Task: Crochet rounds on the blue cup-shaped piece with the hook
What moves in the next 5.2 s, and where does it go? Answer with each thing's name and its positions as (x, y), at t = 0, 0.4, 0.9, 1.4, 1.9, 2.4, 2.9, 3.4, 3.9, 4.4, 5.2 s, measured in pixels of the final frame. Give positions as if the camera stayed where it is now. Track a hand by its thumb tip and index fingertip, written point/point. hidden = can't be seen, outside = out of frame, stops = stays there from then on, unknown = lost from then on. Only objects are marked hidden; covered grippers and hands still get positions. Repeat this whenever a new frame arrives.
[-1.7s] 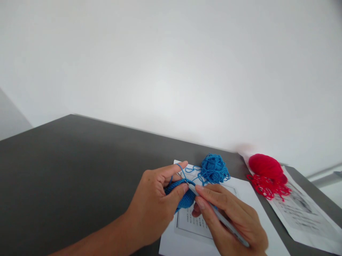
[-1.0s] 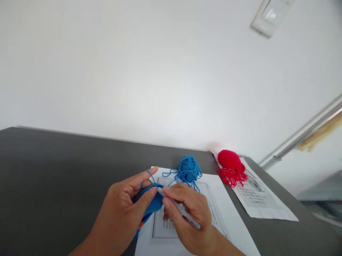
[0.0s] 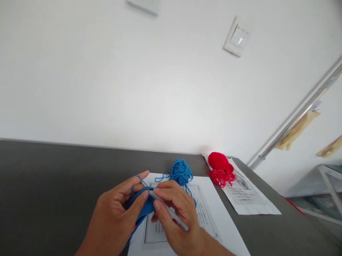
blue cup-shaped crochet piece: (145, 206) (146, 207) (146, 213) (141, 209) (133, 214) (134, 209) (135, 206) (135, 208) (143, 206) (144, 209) (134, 212)
grey-handled crochet hook: (168, 208) (171, 205) (174, 201) (167, 215) (158, 211) (159, 206) (154, 203) (165, 208) (168, 195) (164, 215) (165, 208)
left hand: (151, 189)/(148, 174) (153, 188)/(150, 174) (153, 192)/(152, 175) (151, 187)/(148, 170) (150, 187)/(150, 170) (149, 185)/(147, 168) (146, 185)/(146, 170) (144, 196)/(145, 196) (149, 187)/(150, 174) (151, 187)/(149, 172) (148, 188)/(150, 169)
right hand: (158, 205)/(151, 195) (161, 200)/(156, 195) (167, 193)/(160, 194) (159, 209)/(150, 197) (158, 221)/(147, 202) (164, 211)/(153, 204) (165, 219)/(152, 210) (169, 210)/(158, 208) (161, 189)/(155, 183) (157, 207)/(145, 197) (164, 209)/(148, 198)

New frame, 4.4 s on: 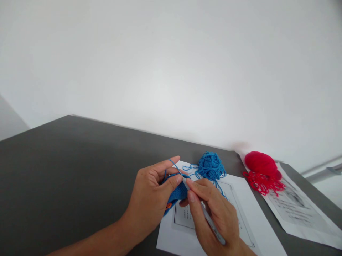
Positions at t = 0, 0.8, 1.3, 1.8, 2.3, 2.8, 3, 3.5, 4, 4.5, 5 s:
blue cup-shaped crochet piece: (177, 193) (171, 195) (168, 196) (165, 200) (163, 202) (164, 208) (165, 209) (177, 204) (178, 203) (178, 208) (178, 207)
grey-handled crochet hook: (203, 208) (208, 203) (223, 205) (228, 208) (227, 212) (233, 205) (231, 199) (203, 184) (208, 185) (218, 191) (225, 194)
left hand: (186, 175)/(181, 158) (187, 176)/(184, 156) (184, 178)/(184, 161) (187, 189)/(188, 170) (183, 191)/(185, 176) (184, 196)/(186, 187) (186, 197)/(186, 190) (195, 187)/(191, 177) (197, 188)/(191, 174) (198, 191)/(190, 169) (195, 192)/(188, 171)
right hand: (193, 196)/(182, 184) (203, 202)/(191, 188) (211, 201)/(201, 190) (214, 208)/(204, 195) (215, 209)/(205, 198) (219, 208)/(206, 198) (222, 200)/(213, 191) (203, 182)/(195, 175) (208, 185)/(202, 175) (212, 193)/(205, 182) (214, 195)/(206, 188)

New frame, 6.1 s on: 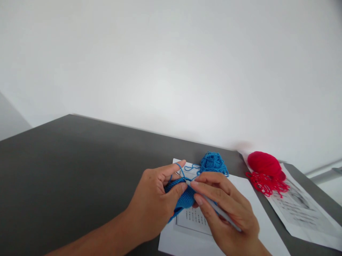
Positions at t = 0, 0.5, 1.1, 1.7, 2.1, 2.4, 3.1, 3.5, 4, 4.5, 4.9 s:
blue cup-shaped crochet piece: (183, 198) (184, 196) (181, 195) (176, 198) (173, 196) (172, 194) (174, 195) (176, 193) (180, 193) (179, 195) (175, 197)
grey-handled crochet hook: (212, 204) (214, 199) (211, 206) (205, 210) (202, 199) (200, 198) (231, 217) (210, 184) (211, 207) (205, 221) (216, 216)
left hand: (189, 181)/(188, 164) (189, 178)/(188, 165) (188, 175)/(181, 158) (193, 177)/(189, 158) (191, 175)/(186, 157) (188, 173)/(184, 157) (184, 183)/(189, 175) (186, 180)/(190, 166) (187, 178)/(187, 165) (196, 179)/(185, 154) (192, 178)/(186, 153)
right hand: (199, 196)/(191, 186) (201, 192)/(194, 185) (200, 199)/(191, 189) (200, 215)/(186, 202) (206, 207)/(190, 194) (212, 216)/(192, 200) (217, 209)/(204, 199) (210, 176)/(204, 179) (197, 196)/(189, 184) (195, 208)/(192, 194) (205, 208)/(194, 196)

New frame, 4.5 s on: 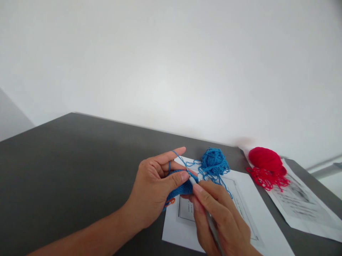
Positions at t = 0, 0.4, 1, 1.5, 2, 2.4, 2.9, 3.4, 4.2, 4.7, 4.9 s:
blue cup-shaped crochet piece: (182, 188) (177, 190) (174, 193) (171, 195) (168, 198) (169, 202) (177, 194) (186, 194) (185, 198) (186, 201) (188, 203)
grey-handled crochet hook: (206, 212) (217, 207) (231, 202) (232, 202) (238, 207) (239, 200) (212, 178) (215, 176) (219, 183) (225, 184) (230, 186)
left hand: (198, 172)/(186, 149) (194, 171)/(187, 148) (190, 177)/(188, 157) (189, 181)/(189, 164) (190, 187)/(190, 171) (189, 190)/(192, 177) (195, 182)/(193, 170) (205, 183)/(203, 174) (201, 181)/(197, 160) (202, 180)/(198, 164) (202, 179)/(197, 167)
right hand: (197, 201)/(194, 187) (207, 200)/(196, 188) (216, 198)/(208, 186) (218, 203)/(211, 188) (223, 205)/(211, 194) (225, 204)/(215, 194) (214, 177)/(207, 172) (215, 177)/(209, 169) (215, 184)/(210, 175) (219, 188)/(212, 179) (222, 188)/(215, 177)

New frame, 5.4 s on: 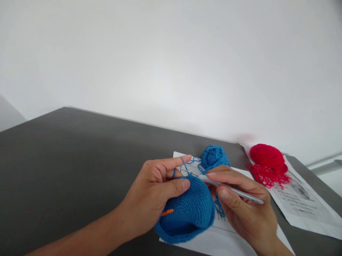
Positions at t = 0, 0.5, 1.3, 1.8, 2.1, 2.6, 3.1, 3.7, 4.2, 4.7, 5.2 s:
blue cup-shaped crochet piece: (187, 210) (186, 213) (187, 203) (185, 192) (184, 194) (187, 198) (187, 204) (188, 201) (188, 198) (190, 194) (188, 199)
grey-handled crochet hook: (226, 187) (239, 193) (238, 200) (231, 201) (232, 199) (230, 189) (235, 196) (237, 202) (236, 206) (227, 205) (228, 200)
left hand: (206, 181)/(204, 160) (195, 183)/(193, 159) (191, 176)/(188, 155) (181, 171)/(183, 151) (185, 172)/(186, 153) (190, 175)/(186, 154) (190, 180)/(190, 159) (190, 175)/(191, 159) (187, 175)/(191, 158) (189, 177)/(191, 157) (196, 178)/(190, 157)
right hand: (217, 190)/(211, 178) (225, 197)/(218, 188) (220, 199)/(214, 188) (212, 192)/(205, 187) (214, 193)/(209, 187) (222, 187)/(217, 181) (224, 194)/(219, 187) (217, 195)/(212, 191) (216, 196)/(209, 193) (208, 194)/(199, 187) (210, 190)/(206, 185)

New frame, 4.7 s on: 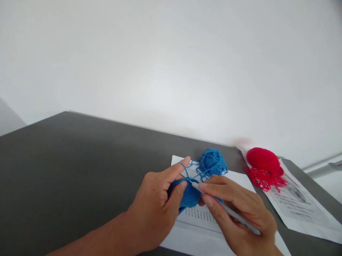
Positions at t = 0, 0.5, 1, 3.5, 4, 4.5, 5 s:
blue cup-shaped crochet piece: (188, 196) (187, 202) (185, 200) (176, 199) (176, 196) (176, 194) (177, 186)
grey-handled crochet hook: (223, 206) (224, 201) (224, 202) (199, 211) (202, 205) (201, 201) (198, 199)
left hand: (187, 180)/(190, 160) (194, 180)/(189, 160) (193, 179)/(187, 161) (195, 178)/(190, 157) (194, 174)/(186, 152) (192, 174)/(186, 149) (185, 170)/(181, 149)
right hand: (205, 196)/(197, 189) (207, 192)/(203, 187) (209, 194)/(204, 188) (202, 213)/(188, 211) (207, 217)/(193, 204) (208, 214)/(194, 202) (206, 215)/(191, 200)

